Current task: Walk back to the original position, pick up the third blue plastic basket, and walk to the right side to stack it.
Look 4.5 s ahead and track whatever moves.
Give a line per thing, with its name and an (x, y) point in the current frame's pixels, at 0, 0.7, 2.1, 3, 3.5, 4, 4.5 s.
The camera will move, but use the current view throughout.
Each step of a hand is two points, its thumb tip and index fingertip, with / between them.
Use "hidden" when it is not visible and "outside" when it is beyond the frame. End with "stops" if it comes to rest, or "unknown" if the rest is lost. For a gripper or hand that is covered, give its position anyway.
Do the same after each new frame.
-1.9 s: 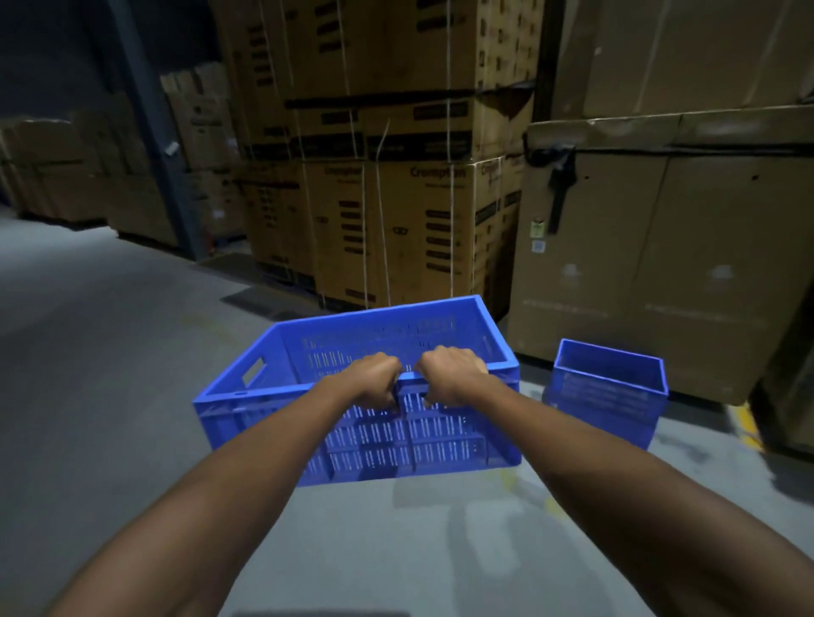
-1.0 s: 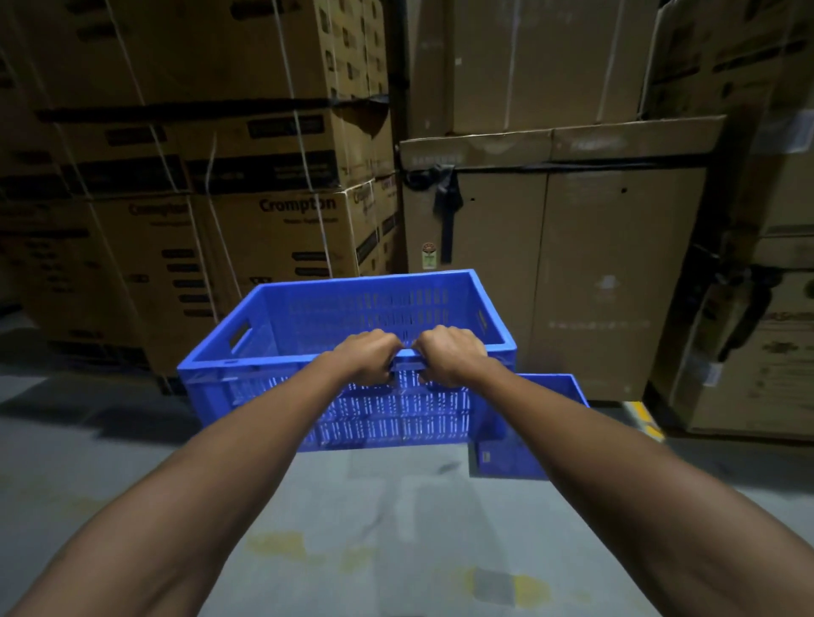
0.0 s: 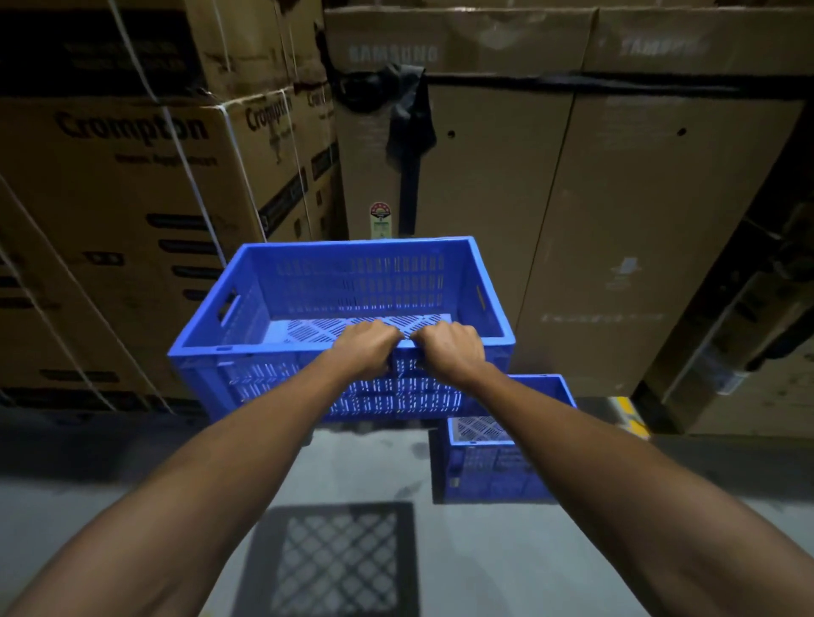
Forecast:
blue plastic basket: (348, 331) (390, 385) (460, 392) (506, 387) (516, 391) (521, 392) (526, 392)
left hand: (387, 358)/(390, 349) (426, 410)/(426, 402) (495, 418)/(494, 409) (550, 415)/(551, 405) (530, 410)/(506, 404) (488, 398)/(489, 393) (484, 395)/(472, 386)
right hand: (424, 350)/(418, 347) (443, 408)/(441, 404) (510, 415)/(514, 407) (564, 417)/(570, 406) (554, 413)/(561, 399) (498, 420)/(506, 396) (493, 400)/(504, 402)

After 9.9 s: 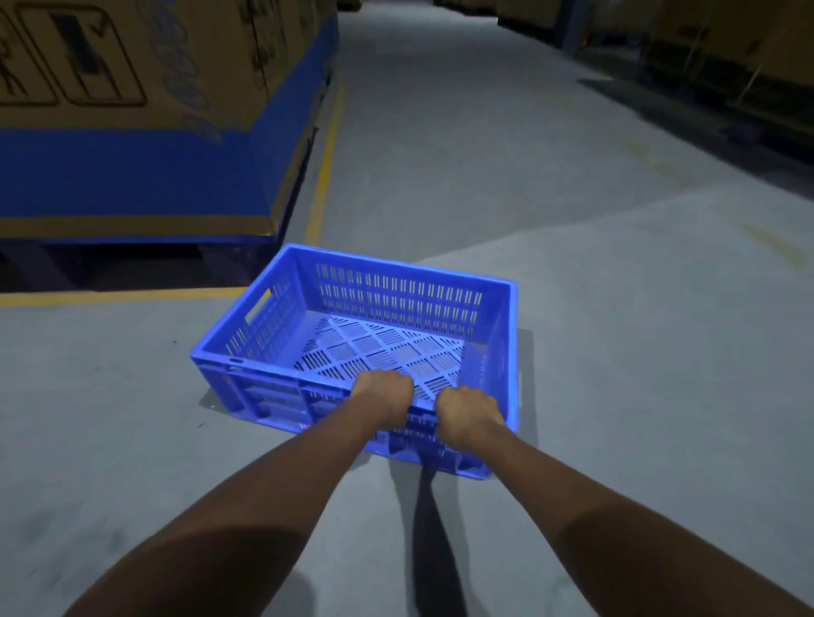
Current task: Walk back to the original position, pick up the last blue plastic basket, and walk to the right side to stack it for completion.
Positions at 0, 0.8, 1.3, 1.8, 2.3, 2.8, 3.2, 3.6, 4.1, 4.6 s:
blue plastic basket: (369, 359) (412, 61) hidden hidden hidden hidden hidden hidden hidden hidden
left hand: (396, 409)/(397, 393) (573, 179)/(517, 157) unknown
right hand: (448, 421)/(449, 403) outside/(747, 89) unknown

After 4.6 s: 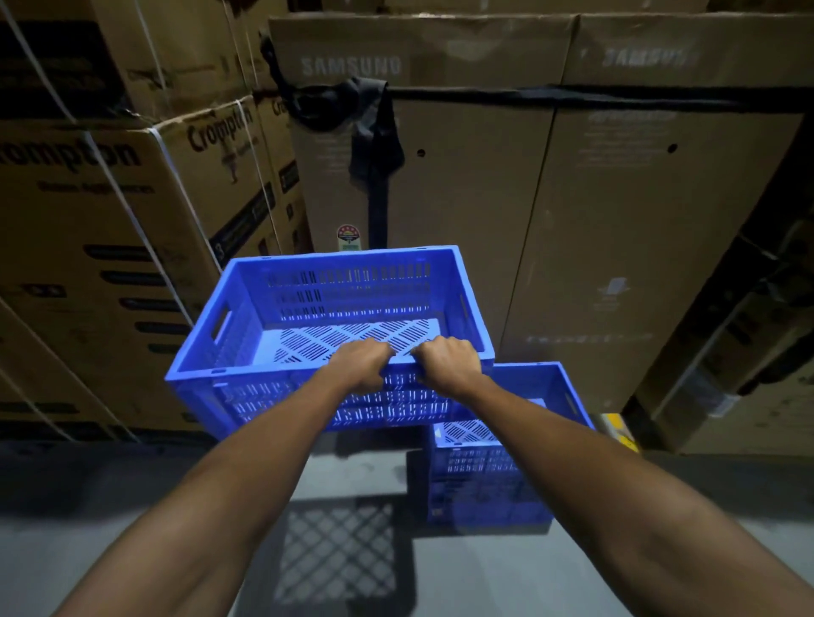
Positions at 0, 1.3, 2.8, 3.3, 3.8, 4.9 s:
blue plastic basket: (337, 343) (388, 386) (504, 376) (520, 376) (524, 377) (517, 382)
left hand: (377, 376)/(384, 367) (415, 414)/(419, 407) (535, 409)/(537, 402) (551, 410)/(553, 403) (535, 404)/(507, 403) (461, 388)/(456, 381)
right hand: (423, 367)/(422, 366) (446, 408)/(444, 408) (561, 409)/(566, 403) (579, 407)/(580, 401) (566, 412)/(572, 399) (464, 396)/(471, 404)

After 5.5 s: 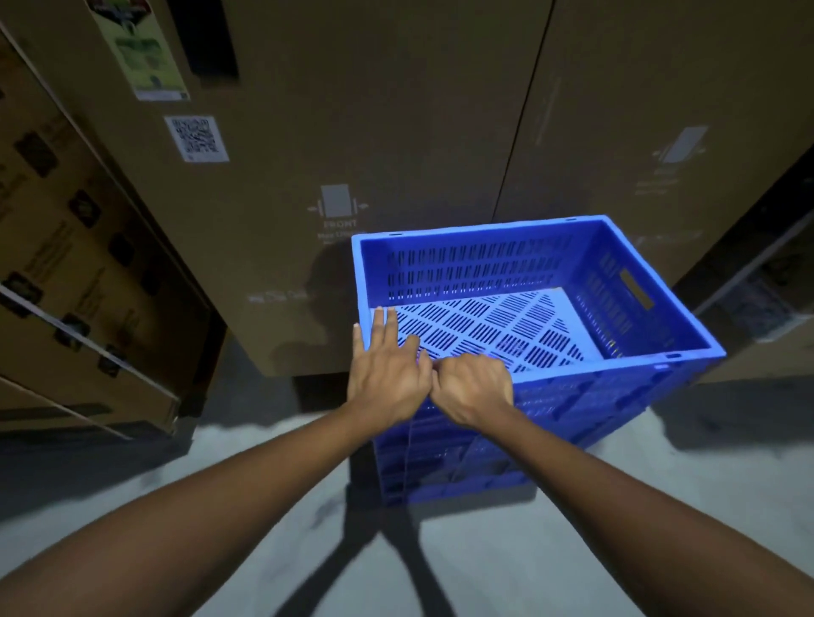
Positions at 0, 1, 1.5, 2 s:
blue plastic basket: (509, 323) (519, 319) stops
left hand: (422, 349)/(413, 344) (548, 334)/(525, 341) (640, 326)/(609, 329) (649, 328)/(614, 303)
right hand: (427, 360)/(439, 377) (552, 344)/(557, 360) (645, 329)/(627, 301) (641, 326)/(632, 298)

